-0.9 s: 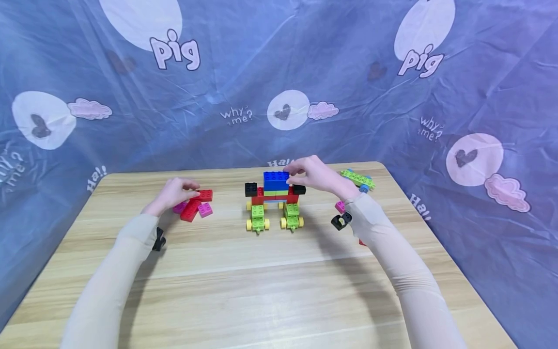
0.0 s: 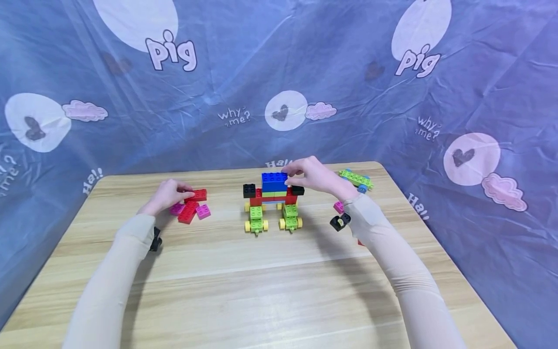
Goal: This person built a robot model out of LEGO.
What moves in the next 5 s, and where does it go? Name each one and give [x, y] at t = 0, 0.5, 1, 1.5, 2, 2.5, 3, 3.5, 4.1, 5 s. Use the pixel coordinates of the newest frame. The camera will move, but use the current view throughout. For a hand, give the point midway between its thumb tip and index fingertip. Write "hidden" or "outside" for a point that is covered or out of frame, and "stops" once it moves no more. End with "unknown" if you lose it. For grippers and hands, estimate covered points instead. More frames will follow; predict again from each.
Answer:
long red brick: [196, 195] [195, 194] [193, 188] [204, 174] [228, 167] [251, 167] [260, 172] [262, 174] stops
left hand: [195, 192] [192, 194] [191, 187] [201, 173] [225, 166] [249, 167] [258, 171] [260, 173] [264, 173] [265, 176]

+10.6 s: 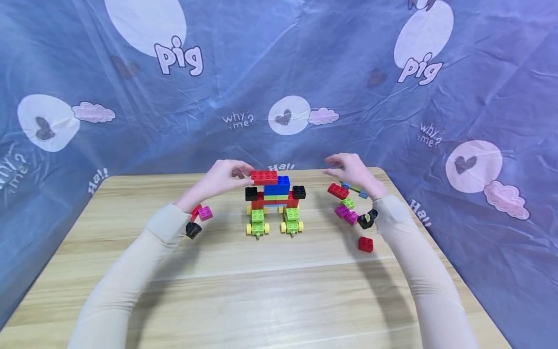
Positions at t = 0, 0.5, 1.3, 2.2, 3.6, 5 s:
long red brick: [338, 191] [338, 191] [336, 192] [328, 180] [300, 174] [290, 176]
right hand: [331, 167] [344, 184] [344, 191] [334, 179] [305, 174] [287, 178]

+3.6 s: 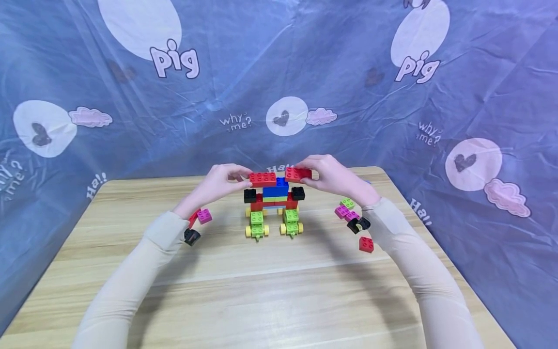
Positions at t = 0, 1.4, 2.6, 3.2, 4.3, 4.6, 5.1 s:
right hand: [303, 175] [286, 179] [285, 179] [286, 180] [286, 179] [298, 176] [304, 178]

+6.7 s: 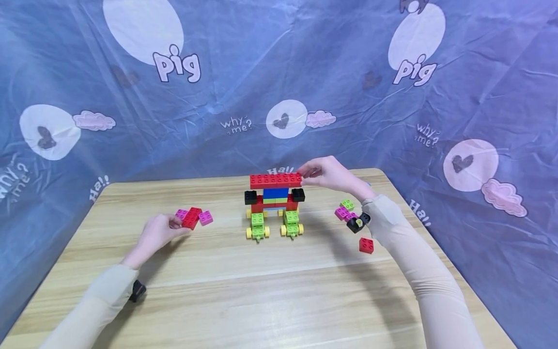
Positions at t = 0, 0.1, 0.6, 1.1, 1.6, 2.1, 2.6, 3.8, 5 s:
long red brick: [192, 218] [192, 218] [191, 217] [189, 217] [184, 212] [196, 188] [221, 167] [278, 172] [278, 173]
left hand: [188, 232] [188, 231] [187, 231] [183, 227] [178, 215] [187, 190] [214, 167] [271, 171] [273, 174]

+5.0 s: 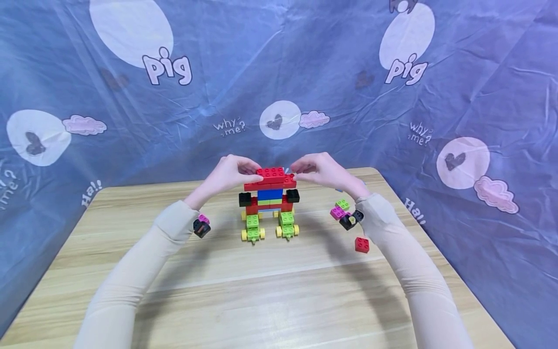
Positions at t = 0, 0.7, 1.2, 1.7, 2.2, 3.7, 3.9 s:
right hand: [298, 175] [285, 173] stops

